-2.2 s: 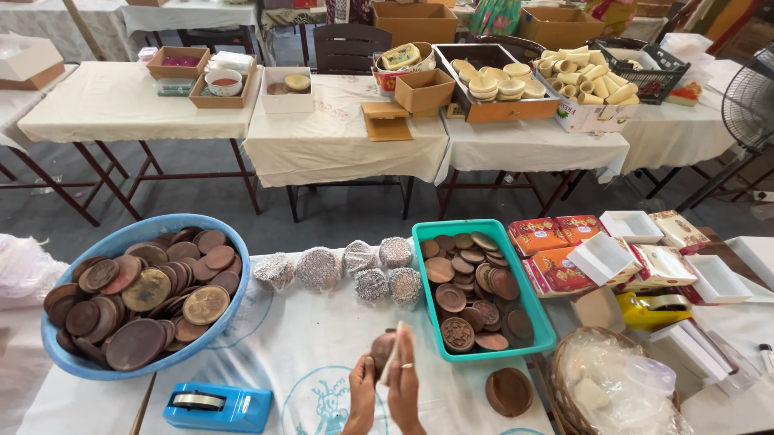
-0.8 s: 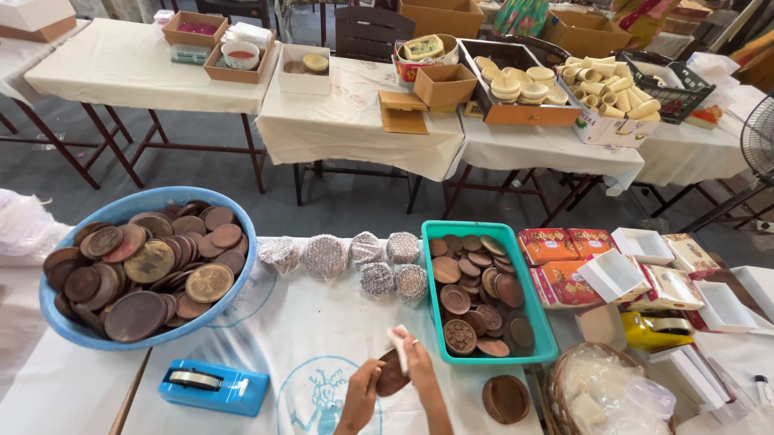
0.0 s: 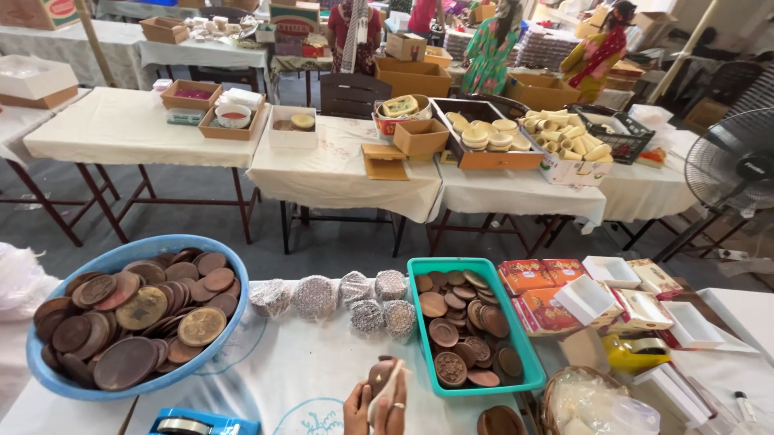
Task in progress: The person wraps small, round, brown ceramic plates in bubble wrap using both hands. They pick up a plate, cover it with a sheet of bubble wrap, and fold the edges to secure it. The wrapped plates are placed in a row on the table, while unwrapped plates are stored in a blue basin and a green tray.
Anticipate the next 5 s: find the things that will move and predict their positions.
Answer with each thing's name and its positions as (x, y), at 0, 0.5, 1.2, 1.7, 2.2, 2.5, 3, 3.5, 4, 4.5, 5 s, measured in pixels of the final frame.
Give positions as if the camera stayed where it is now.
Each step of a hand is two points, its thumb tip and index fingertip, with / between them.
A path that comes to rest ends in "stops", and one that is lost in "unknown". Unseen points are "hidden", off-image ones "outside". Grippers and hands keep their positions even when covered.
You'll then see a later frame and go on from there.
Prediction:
round brown wooden holder: (382, 376) (370, 380) (372, 380) (384, 380) (397, 377) (396, 372) (375, 382) (369, 379) (369, 389) (365, 400) (368, 397)
small off-white wiping cloth: (388, 387) (373, 381) (387, 368) (394, 356) (412, 398) (428, 367) (399, 376) (368, 398) (377, 409) (369, 423) (368, 423)
left hand: (367, 384)/(377, 379) (362, 386)/(372, 381) (356, 385)/(367, 381) (370, 385)/(373, 383) (374, 385)/(383, 385) (378, 385)/(381, 375) (366, 373)/(372, 364) (360, 375)/(371, 371) (365, 378)/(374, 375) (360, 390)/(369, 384) (356, 382)/(371, 388)
right hand: (396, 392)/(405, 370) (370, 394)/(372, 367) (395, 370)/(391, 354) (407, 352)/(392, 355) (431, 375)/(410, 359) (434, 365)/(420, 356) (420, 368)/(409, 363) (367, 400)/(363, 398) (372, 416)/(365, 403) (362, 422)/(359, 416) (358, 416)/(355, 406)

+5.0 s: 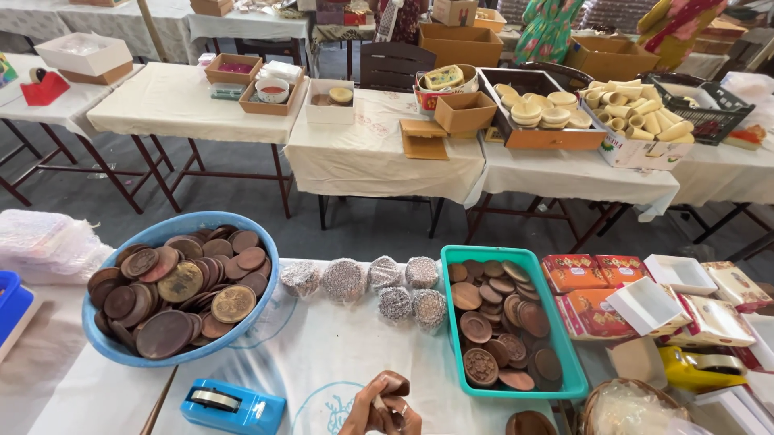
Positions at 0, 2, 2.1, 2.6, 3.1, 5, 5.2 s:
round brown wooden holder: (392, 394) (394, 393) (400, 392) (404, 374) (387, 341) (383, 357) (381, 357)
small off-white wiping cloth: (392, 417) (398, 413) (408, 400) (409, 377) (431, 330) (382, 371) (389, 371)
left hand: (380, 378)/(396, 385) (383, 392)/(400, 400) (392, 385)/(405, 383) (393, 354)/(411, 360) (365, 319)/(396, 317) (378, 347)/(388, 348) (376, 340)/(386, 345)
right hand: (382, 408)/(380, 399) (391, 401)/(389, 400) (400, 391)/(405, 381) (406, 376)/(408, 372) (444, 348)/(444, 336) (371, 400)/(373, 387) (388, 377)/(383, 363)

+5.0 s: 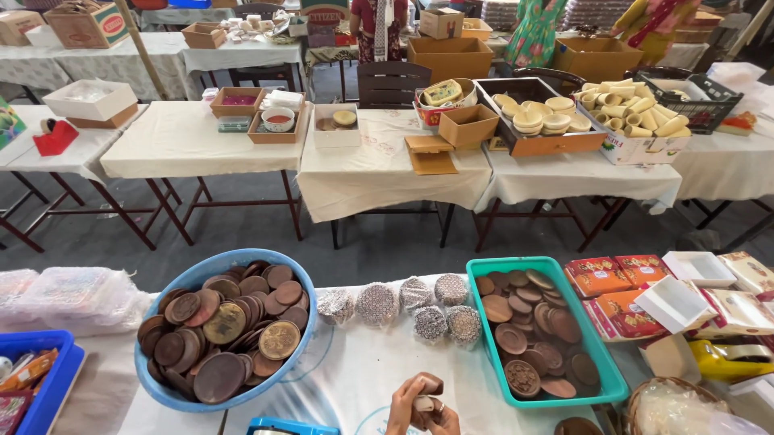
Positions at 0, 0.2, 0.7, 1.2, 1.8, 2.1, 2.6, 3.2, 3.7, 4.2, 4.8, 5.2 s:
round brown wooden holder: (426, 391) (424, 391) (436, 393) (428, 387) (420, 378) (427, 378) (439, 387) (437, 386) (411, 377) (427, 382) (434, 382) (436, 381)
small off-white wiping cloth: (423, 404) (433, 405) (431, 392) (433, 397) (463, 362) (424, 389) (449, 380) (446, 382) (457, 362) (430, 391) (442, 386) (441, 383)
left hand: (420, 381)/(430, 381) (417, 375)/(428, 378) (422, 377)/(439, 378) (420, 370)/(430, 372) (397, 361)/(426, 354) (402, 362)/(429, 361) (426, 367)/(442, 362) (422, 365)/(439, 369) (386, 362)/(414, 357) (406, 366)/(427, 365) (414, 364)/(435, 361) (417, 363)/(437, 359)
right hand: outside/(416, 422) (432, 411)/(426, 396) (427, 405)/(425, 392) (435, 405)/(432, 399) (476, 376)/(476, 363) (431, 397)/(425, 390) (447, 386)/(450, 376) (439, 379)/(446, 373) (468, 358)/(465, 349) (428, 390)/(434, 379) (436, 381)/(441, 375) (441, 375)/(446, 367)

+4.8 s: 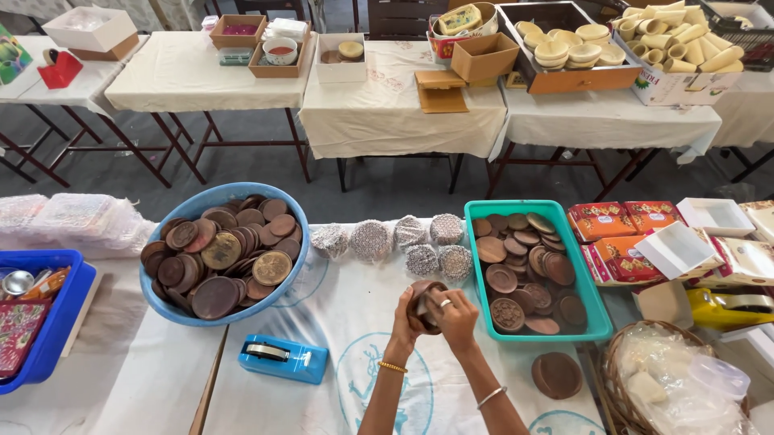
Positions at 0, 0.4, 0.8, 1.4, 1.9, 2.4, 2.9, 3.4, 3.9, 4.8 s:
small off-white wiping cloth: (429, 307) (428, 304) (429, 293) (443, 305) (445, 319) (440, 326) (437, 306) (436, 304) (430, 299) (427, 314)
left hand: (406, 289)/(427, 288) (408, 287)/(428, 285) (410, 285)/(431, 284) (416, 289)/(425, 288) (421, 293)/(428, 287) (417, 293)/(423, 290) (411, 291)/(427, 302) (406, 290)/(426, 311) (401, 290)/(424, 309) (409, 296)/(438, 299)
right hand: (425, 303)/(429, 297) (429, 297)/(433, 291) (427, 303)/(431, 295) (440, 306)/(436, 294) (446, 306)/(442, 292) (433, 314)/(433, 305) (436, 318)/(430, 308) (430, 304)/(429, 293) (427, 293)/(424, 283) (431, 304)/(428, 304)

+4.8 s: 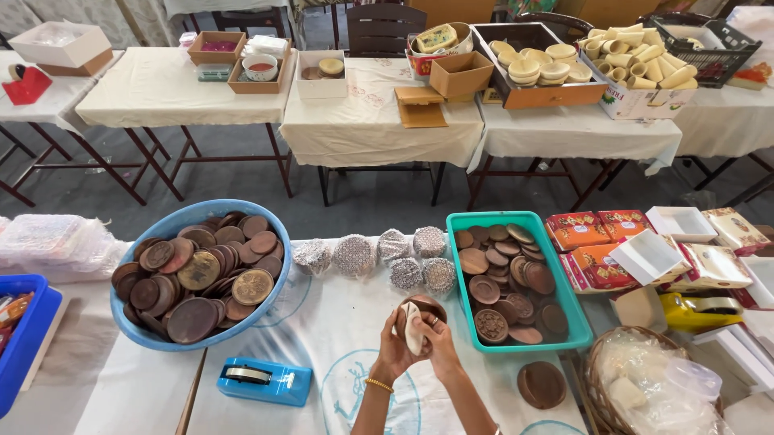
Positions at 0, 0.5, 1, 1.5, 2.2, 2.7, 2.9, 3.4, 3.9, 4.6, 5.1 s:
round brown wooden holder: (418, 319) (409, 318) (401, 310) (394, 304) (402, 297) (398, 299) (401, 314) (395, 318) (406, 307) (405, 309) (388, 299)
small off-white wiping cloth: (414, 329) (431, 317) (434, 312) (404, 295) (400, 304) (398, 305) (401, 292) (399, 301) (418, 290) (424, 300) (395, 335)
left hand: (395, 311)/(424, 313) (392, 315)/(414, 308) (393, 306)/(395, 293) (375, 302)/(393, 296) (375, 306)/(389, 297) (375, 305)/(392, 299) (390, 308)/(404, 314) (370, 306)/(394, 296) (387, 303)/(399, 297) (372, 304)/(388, 294) (359, 307)/(380, 290)
right hand: (417, 319)/(414, 319) (442, 311)/(435, 313) (432, 320)/(440, 317) (397, 317)/(389, 293) (389, 323)/(389, 295) (388, 325)/(381, 302) (403, 288)/(397, 273) (386, 319)/(384, 296) (415, 278)/(399, 287) (422, 278)/(408, 285) (414, 309)/(403, 292)

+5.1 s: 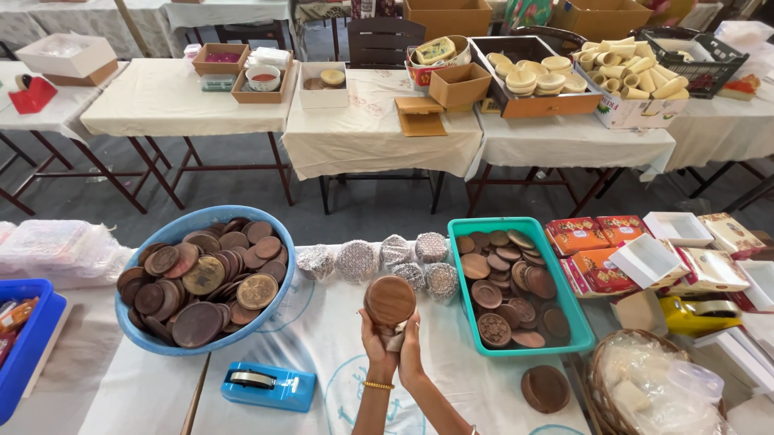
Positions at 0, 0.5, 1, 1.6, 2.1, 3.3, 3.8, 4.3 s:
round brown wooden holder: (389, 302) (405, 306) (400, 305) (407, 320) (415, 318) (398, 347) (396, 341) (404, 343)
small off-white wiping cloth: (397, 338) (405, 280) (408, 292) (408, 296) (423, 341) (457, 360) (463, 371) (463, 371)
left hand: (361, 310)/(381, 294) (393, 307)/(401, 302) (383, 306)/(397, 295) (400, 312)/(411, 315) (414, 322)/(415, 319) (389, 363)/(389, 359) (396, 350)/(381, 343) (392, 350)/(380, 342)
right hand: (416, 312)/(404, 296) (418, 274)/(405, 270) (411, 308)/(405, 284) (403, 292)/(399, 282) (424, 320)/(396, 319) (451, 373)/(451, 347) (499, 328)/(514, 314) (496, 334)/(518, 317)

